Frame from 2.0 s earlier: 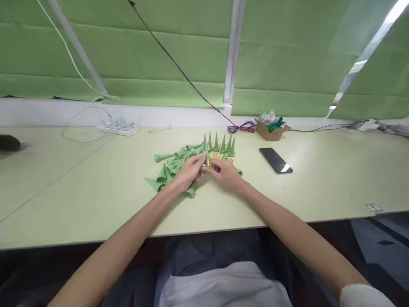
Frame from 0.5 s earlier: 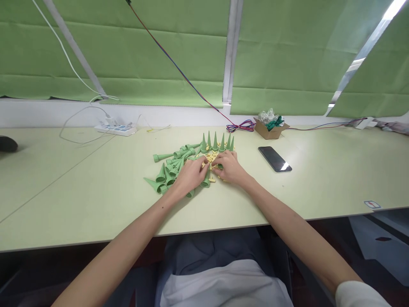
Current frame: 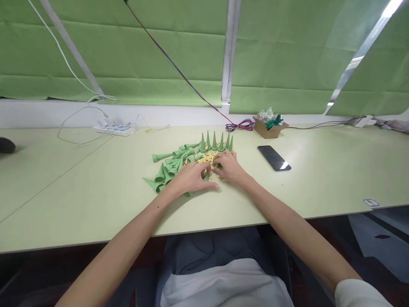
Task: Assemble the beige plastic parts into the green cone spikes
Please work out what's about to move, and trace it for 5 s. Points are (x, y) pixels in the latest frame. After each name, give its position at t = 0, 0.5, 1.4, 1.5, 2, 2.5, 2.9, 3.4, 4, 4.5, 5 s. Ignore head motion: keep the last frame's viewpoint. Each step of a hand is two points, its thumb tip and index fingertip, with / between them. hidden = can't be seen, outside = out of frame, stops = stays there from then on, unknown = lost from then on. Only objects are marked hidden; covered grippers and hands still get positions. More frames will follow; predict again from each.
green cone spike: (206, 177) (206, 177) (206, 177) (206, 177) (206, 177) (206, 177) (206, 177) (207, 178) (207, 177) (204, 170) (202, 164)
left hand: (219, 187)/(207, 177) (217, 182)/(208, 172) (209, 163)/(209, 165) (209, 163)/(209, 166) (207, 162)/(209, 166) (209, 164)/(209, 164) (211, 169)/(209, 173) (210, 171)/(206, 179) (210, 169)/(210, 176) (204, 161)/(207, 159) (203, 157)/(206, 155)
right hand: (214, 168)/(213, 170) (215, 166)/(213, 169) (211, 155)/(211, 161) (211, 156)/(211, 162) (210, 157)/(208, 158) (214, 154)/(212, 159) stops

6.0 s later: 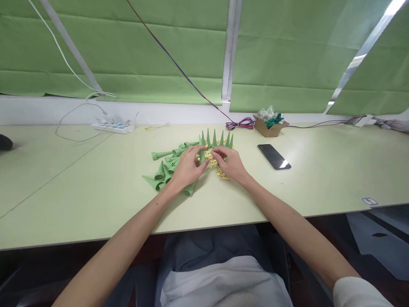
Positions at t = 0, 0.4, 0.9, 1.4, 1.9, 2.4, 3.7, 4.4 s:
right hand: (213, 153)/(210, 156) (211, 155)/(209, 156) (211, 155)/(209, 157) (211, 152)/(216, 162) (212, 150)/(221, 163) (212, 149)/(213, 157) (210, 155)/(210, 157) (209, 155)/(210, 154)

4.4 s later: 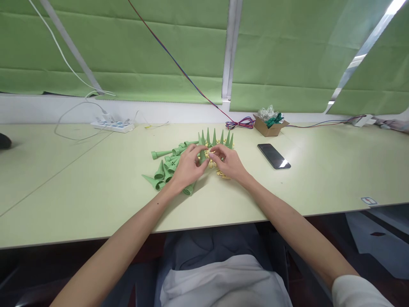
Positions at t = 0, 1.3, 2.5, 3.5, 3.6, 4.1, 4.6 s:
right hand: (209, 154)/(210, 154) (209, 154)/(213, 161) (210, 155)/(215, 161) (210, 157)/(211, 160) (210, 156)/(212, 161) (209, 156)/(210, 159) (211, 158)/(212, 163)

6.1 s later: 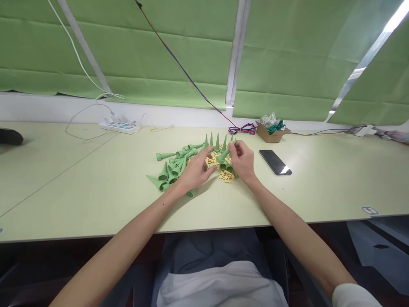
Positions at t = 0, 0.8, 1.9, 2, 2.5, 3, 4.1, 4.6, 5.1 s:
green cone spike: (225, 153) (237, 156) (235, 156) (238, 151) stops
green cone spike: hidden (223, 162) (223, 162) (223, 162) (223, 162) (222, 163) (224, 160) (214, 157) (208, 155)
left hand: (216, 166)/(216, 148) (215, 165)/(216, 167) (215, 166)/(215, 169) (215, 166)/(215, 168) (215, 166)/(215, 169) (215, 167)/(216, 169) (217, 162)/(216, 162) (218, 165)/(214, 156) (213, 163)/(210, 155)
right hand: (230, 143)/(234, 153) (239, 146)/(243, 153) (236, 147)/(238, 150) (239, 144)/(242, 141) (226, 157)/(227, 157) (226, 160)/(227, 158) (221, 153)/(225, 148) (215, 160)/(216, 155) (218, 164)/(215, 163)

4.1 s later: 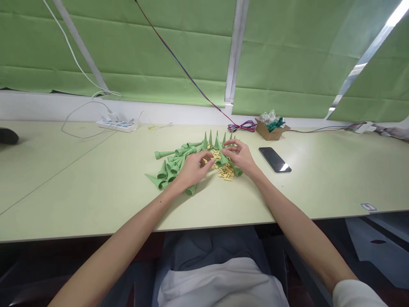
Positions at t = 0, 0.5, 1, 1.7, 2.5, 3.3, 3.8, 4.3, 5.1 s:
green cone spike: (223, 158) (213, 155) (207, 153) (209, 177) stops
left hand: (216, 160)/(215, 160) (217, 163)/(213, 154) (212, 161)/(209, 153) (212, 169)/(212, 172) (210, 166)/(212, 171) (211, 158)/(211, 161) (212, 160)/(210, 164) (211, 161)/(211, 164) (216, 168)/(209, 176)
right hand: (220, 151)/(224, 146) (213, 158)/(215, 153) (217, 162)/(214, 161) (218, 162)/(212, 163) (222, 164)/(211, 162) (213, 158)/(207, 155) (210, 159)/(209, 158) (213, 155)/(213, 156) (217, 156)/(217, 155)

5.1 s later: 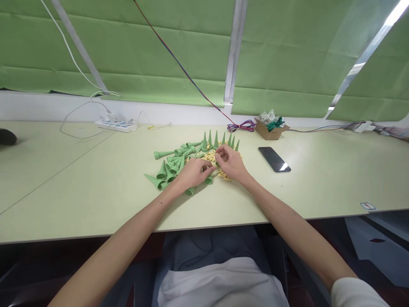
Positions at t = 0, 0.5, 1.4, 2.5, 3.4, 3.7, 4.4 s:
green cone spike: (209, 179) (210, 180) (207, 167) stops
left hand: (215, 168)/(209, 176) (218, 172)/(210, 181) (208, 159)/(211, 159) (208, 156)/(210, 158) stops
right hand: (216, 156)/(217, 155) (217, 156)/(217, 155) (216, 155)/(216, 155) (211, 157)/(210, 160) (211, 159)/(210, 161) (211, 159)/(211, 163) (211, 159)/(213, 164)

